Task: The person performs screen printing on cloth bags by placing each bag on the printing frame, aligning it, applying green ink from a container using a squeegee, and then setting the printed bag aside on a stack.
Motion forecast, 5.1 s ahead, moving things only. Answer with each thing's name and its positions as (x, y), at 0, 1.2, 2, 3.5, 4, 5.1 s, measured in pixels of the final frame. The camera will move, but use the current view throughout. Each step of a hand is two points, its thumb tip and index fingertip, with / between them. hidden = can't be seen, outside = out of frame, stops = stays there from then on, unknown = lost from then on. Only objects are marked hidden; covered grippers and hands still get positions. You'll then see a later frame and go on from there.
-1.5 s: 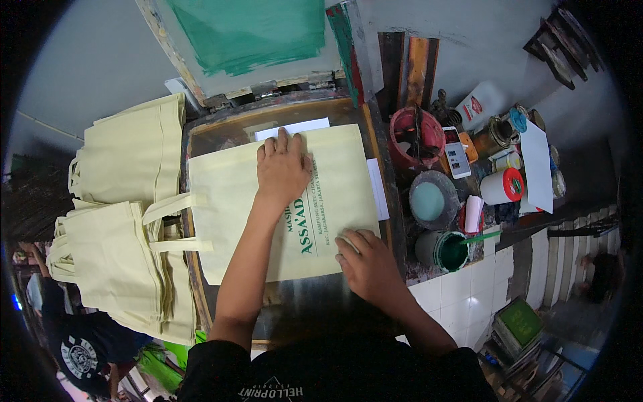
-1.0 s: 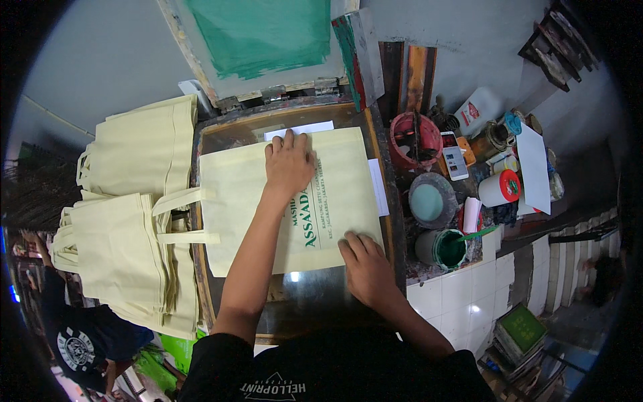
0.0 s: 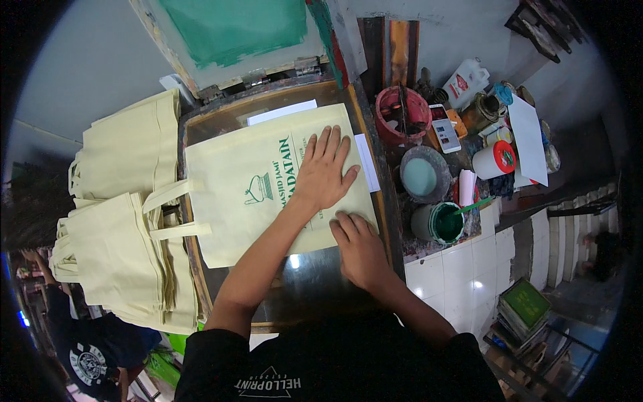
white paper strip: (368, 163) (368, 163) (361, 156) (391, 176) (370, 157) (366, 159)
left hand: (355, 168)/(345, 137) (359, 177)/(349, 142) stops
right hand: (343, 245)/(337, 224) (334, 133)/(323, 122) (370, 145)/(366, 131) (399, 183)/(404, 152) (375, 162)/(380, 159) (371, 158)/(377, 160)

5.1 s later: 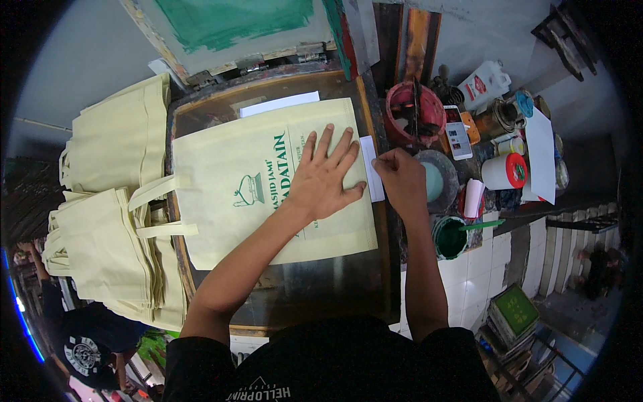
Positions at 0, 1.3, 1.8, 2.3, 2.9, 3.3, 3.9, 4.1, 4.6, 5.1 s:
right hand: (377, 161)/(382, 163) (375, 162)/(381, 159) (379, 184)/(384, 183) (378, 185)/(385, 181) (373, 195)/(382, 184) (381, 202)/(382, 190) (377, 185)/(380, 178) (374, 144)/(370, 129) (378, 151)/(378, 115) (388, 265)/(397, 247)

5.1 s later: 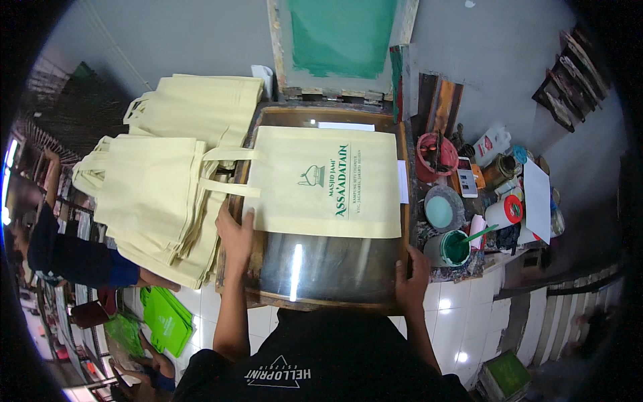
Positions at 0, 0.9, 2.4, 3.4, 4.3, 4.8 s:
cream tote bag with green print: (323, 181) (113, 168) (64, 186) hidden hidden hidden
metal squeegee with red blade: (404, 82) (404, 82) (404, 82) (480, 96) (454, 245) (450, 250)
left hand: (250, 212)/(227, 202) (62, 216)/(62, 213) outside (275, 17)/outside (202, 162)/(195, 142) (151, 151)/(155, 141)
right hand: (402, 263)/(410, 247) (396, 255)/(399, 245) (420, 88)/(421, 83) (496, 109)/(492, 102) (476, 250)/(475, 236) (472, 255)/(471, 241)

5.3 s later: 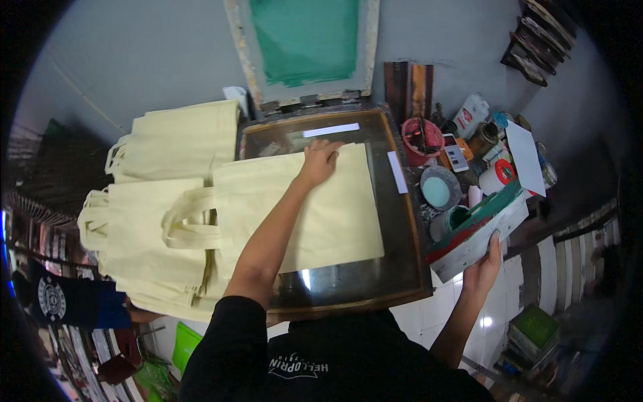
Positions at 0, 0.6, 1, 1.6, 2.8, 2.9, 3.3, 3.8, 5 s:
metal squeegee with red blade: (479, 231) (486, 225) (485, 227) (485, 228) (486, 229) (486, 230) (488, 232) (488, 231) (521, 189)
plain cream tote bag: (298, 211) (320, 195) (326, 191) (324, 190) (323, 191) (323, 191) (252, 205) stops
screen printing frame with green mesh: (305, 35) (305, 35) (305, 35) (305, 35) (305, 35) (305, 35) (305, 35) (306, 27) (333, 180)
left hand: (334, 156)/(341, 146) (357, 137)/(361, 131) (383, 166)/(373, 133) (389, 172)/(361, 136) (390, 169)/(361, 134) (389, 169)/(360, 133) (362, 78)/(330, 45) outside (315, 253)/(303, 231)
right hand: (497, 234)/(494, 221) (507, 232)/(503, 220) (505, 232)/(501, 221) (504, 232)/(499, 221) (507, 233)/(499, 222) (506, 234)/(499, 224) (508, 236)/(502, 225) (507, 237)/(502, 225) (547, 189)/(542, 171)

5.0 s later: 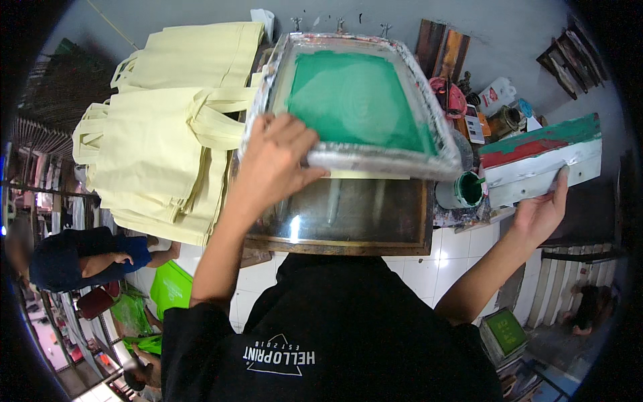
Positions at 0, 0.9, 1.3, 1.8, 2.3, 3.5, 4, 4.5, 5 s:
metal squeegee with red blade: (541, 161) (343, 179) (340, 183) (342, 184) (339, 184) (341, 190) (341, 186) (340, 181) (337, 177)
left hand: (320, 173)/(312, 144) (307, 217)/(305, 206) (299, 215)/(298, 208) (340, 171)/(345, 157) (359, 167)/(359, 158) (371, 168)/(365, 162) (371, 167)/(362, 164) (371, 164)/(362, 163) (366, 152)/(358, 152)
right hand: (563, 173)/(560, 157) (342, 192)/(333, 172) (332, 201)/(329, 175) (330, 201)/(331, 180) (336, 202)/(336, 186) (380, 96)/(363, 81) (376, 97)/(364, 84) (377, 97)/(361, 81) (434, 111)/(431, 87)

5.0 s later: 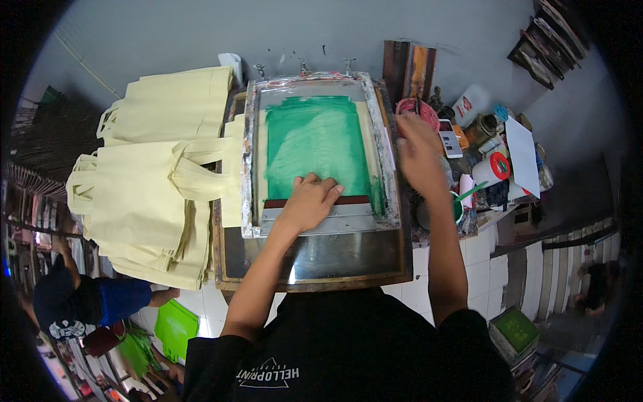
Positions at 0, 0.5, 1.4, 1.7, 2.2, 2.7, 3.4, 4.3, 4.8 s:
metal squeegee with red blade: (318, 215) (301, 214) stops
white tub of green ink: (448, 210) (448, 210) (451, 220) (405, 234) (345, 222) (297, 196) (300, 151) (234, 154) (203, 178)
green plastic spatula: (470, 192) (470, 192) (470, 192) (426, 177) (418, 233) (365, 200) (360, 145) (363, 118) (286, 154)
left hand: (340, 191)/(334, 191) (391, 270)/(391, 260) (438, 254)/(434, 191) (410, 270)/(384, 201) (346, 252)/(317, 193) (297, 218)/(264, 169) (308, 179)/(273, 133) (260, 183)/(211, 147) (235, 204)/(181, 176)
right hand: (406, 141)/(400, 117) (435, 243)/(463, 222) (437, 247)/(467, 207) (459, 276)/(469, 173) (387, 262)/(384, 240) (347, 203)/(343, 194) (398, 138)/(388, 135) (356, 122)/(359, 109) (290, 175)/(285, 171)

